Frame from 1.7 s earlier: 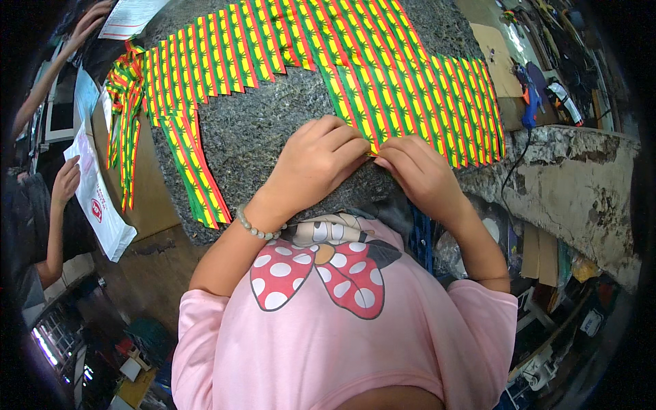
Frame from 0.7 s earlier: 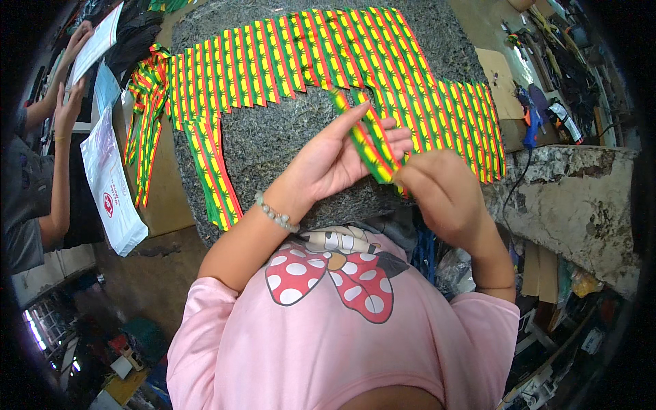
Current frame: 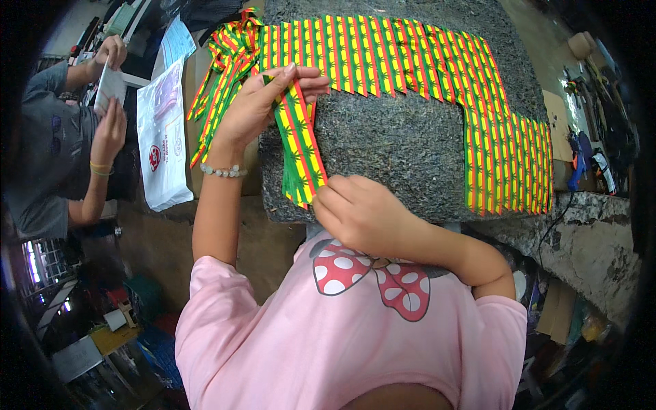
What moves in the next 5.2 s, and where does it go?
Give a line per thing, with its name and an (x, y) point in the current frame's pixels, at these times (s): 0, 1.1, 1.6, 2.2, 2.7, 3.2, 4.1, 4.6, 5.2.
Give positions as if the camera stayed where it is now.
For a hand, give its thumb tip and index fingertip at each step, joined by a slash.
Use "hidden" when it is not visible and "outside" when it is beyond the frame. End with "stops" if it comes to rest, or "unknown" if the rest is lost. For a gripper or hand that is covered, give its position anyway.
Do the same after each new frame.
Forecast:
bunch of red-yellow-green ribbon strips: (479, 164) (477, 156) (478, 156) (477, 152) (477, 155) (476, 152) (496, 165) (490, 170) (293, 146)
left hand: (292, 67)/(316, 73) (464, 208)/(476, 196) (459, 210)/(468, 199) (455, 209)/(467, 197) (456, 212)/(469, 201) (456, 209)/(469, 199) (477, 135)/(494, 155) (488, 120)/(494, 129) (293, 103)/(283, 102)
right hand: (334, 223)/(325, 207) (478, 223)/(477, 209) (474, 221)/(478, 207) (475, 218)/(478, 205) (474, 222)/(477, 205) (475, 222)/(477, 207) (505, 230)/(507, 212) (498, 238)/(499, 223) (320, 218)/(315, 206)

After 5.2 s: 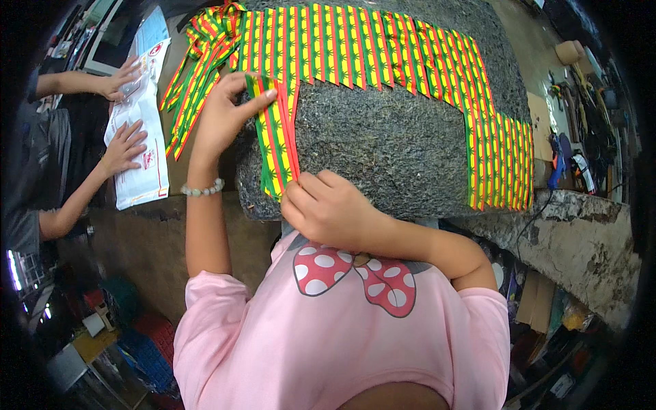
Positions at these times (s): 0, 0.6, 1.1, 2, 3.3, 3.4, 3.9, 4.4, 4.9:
bunch of red-yellow-green ribbon strips: (274, 138) (288, 117) stops
bunch of red-yellow-green ribbon strips: (484, 162) (485, 154) (481, 160) (481, 160) (482, 187) (473, 178) (347, 141) (296, 118) (345, 131)
left hand: (273, 92)/(262, 92) (318, 90)/(311, 68) (463, 211)/(469, 197) (458, 206)/(471, 197) (479, 148)/(488, 152) (469, 135)/(480, 139) (352, 108)/(373, 90) (273, 62)/(299, 43) (309, 80)/(347, 69)
right hand: (301, 215)/(296, 202) (477, 200)/(477, 190) (478, 215)/(477, 207) (472, 216)/(476, 200) (482, 261)/(485, 239) (477, 259)/(480, 237) (387, 182)/(382, 178) (413, 177)/(405, 176) (375, 172)/(366, 155)

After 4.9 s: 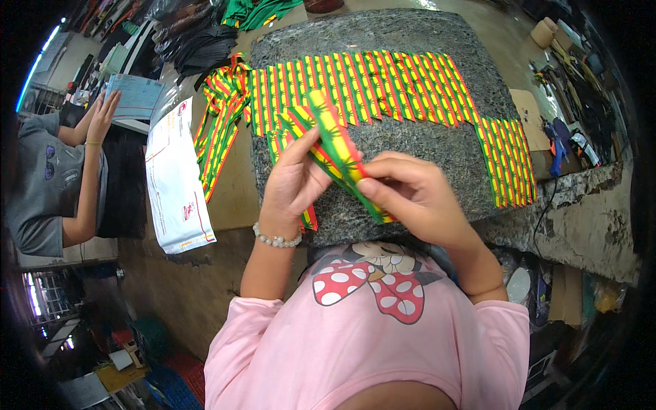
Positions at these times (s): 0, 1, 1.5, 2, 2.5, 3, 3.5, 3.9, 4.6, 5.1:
bunch of red-yellow-green ribbon strips: (336, 162) (366, 168) (377, 176) (376, 180) (383, 173) (405, 185) (404, 177) (390, 178) stops
single red-yellow-green ribbon strip: hidden (530, 163) (530, 163) (530, 163) (527, 162) (548, 110) (503, 33) (390, 157) (403, 157) (390, 94)
left hand: (305, 126)/(334, 112) (341, 132)/(354, 121) (348, 132)/(375, 121) (350, 135)/(375, 125) (353, 130)/(387, 126) (380, 139)/(413, 141) (372, 131)/(411, 130) (349, 128)/(386, 118) (352, 129)/(383, 124) (358, 139)/(395, 135)
right hand: (362, 189)/(355, 178) (375, 201)/(373, 199) (496, 218)/(498, 210) (495, 218)/(495, 212) (528, 196)/(533, 192) (570, 117)/(560, 109) (554, 81)/(535, 51) (438, 189)/(441, 190) (448, 183)/(449, 182) (424, 110)/(422, 102)

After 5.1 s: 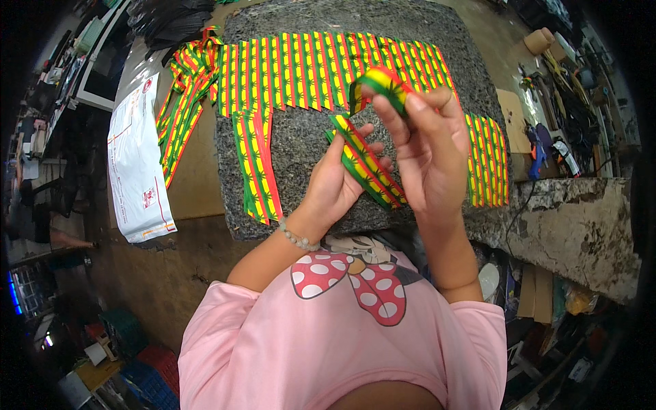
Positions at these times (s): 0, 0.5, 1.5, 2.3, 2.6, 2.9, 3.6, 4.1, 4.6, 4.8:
bunch of red-yellow-green ribbon strips: (365, 166) (360, 180) (337, 165) (253, 182) (276, 158) stops
single red-yellow-green ribbon strip: (377, 80) (372, 14) (343, 149) (258, 175) (257, 169) hidden hidden hidden hidden hidden
bunch of red-yellow-green ribbon strips: (476, 164) (476, 164) (476, 164) (476, 164) (476, 164) (476, 164) (476, 164) (473, 146) (474, 135) (476, 140)
left hand: (332, 125)/(373, 123) (352, 142)/(377, 147) (291, 118)/(319, 103) (244, 128)/(247, 116) (230, 114)/(205, 93) (440, 213)/(451, 197) (459, 207)/(460, 202) (470, 201)/(478, 188) (474, 187)/(484, 178) (470, 202)/(489, 194)
right hand: (416, 102)/(415, 92) (430, 24)/(417, 24) (395, 182)/(398, 184) (273, 206)/(278, 220) (403, 191)/(402, 185) (478, 213)/(479, 203) (475, 213)/(477, 202) (483, 199)/(485, 192) (491, 186)/(485, 179) (491, 184)/(484, 178)

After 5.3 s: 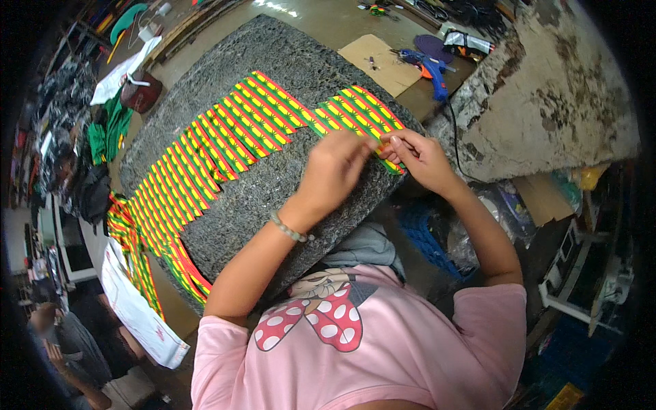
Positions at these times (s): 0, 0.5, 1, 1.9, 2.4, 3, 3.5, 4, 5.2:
bunch of red-yellow-green ribbon strips: (336, 121) (245, 60) hidden hidden (284, 88) (275, 98) stops
bunch of red-yellow-green ribbon strips: (359, 118) (359, 125) (333, 116) (376, 133) (365, 148) (364, 209) (249, 224) (195, 281) (187, 275)
left hand: (366, 151)/(367, 142) (195, 41)/(205, 37) (370, 165)/(372, 155) (365, 109)/(350, 94) (324, 112)/(311, 85) (323, 171)/(324, 203) (233, 208)/(242, 205) (195, 262)/(164, 246) (399, 177)/(399, 162)
right hand: (393, 141)/(381, 140) (384, 155)/(385, 149) (400, 120)/(355, 128) (394, 144)/(385, 146) (400, 164)/(393, 172) (395, 227)/(386, 232) (288, 260)/(291, 265) (227, 327)/(241, 332) (419, 171)/(417, 160)

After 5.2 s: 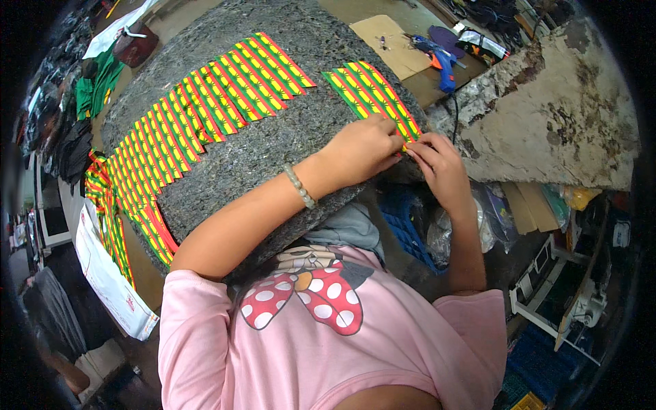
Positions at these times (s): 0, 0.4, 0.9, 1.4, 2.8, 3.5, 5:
bunch of red-yellow-green ribbon strips: (375, 100) (379, 95) (373, 82) (371, 92) (386, 102) (308, 62) (216, 116)
left hand: (393, 161)/(395, 146) (404, 158)/(399, 152) (406, 138)/(405, 131) (396, 145)/(399, 131) (381, 93)/(389, 87) (287, 68)/(302, 57) (195, 80)/(223, 67)
right hand: (415, 157)/(414, 146) (429, 151)/(417, 139) (426, 134)/(423, 124) (420, 100)/(390, 115) (389, 75)/(384, 82) (323, 60)/(313, 54) (205, 149)/(206, 124)

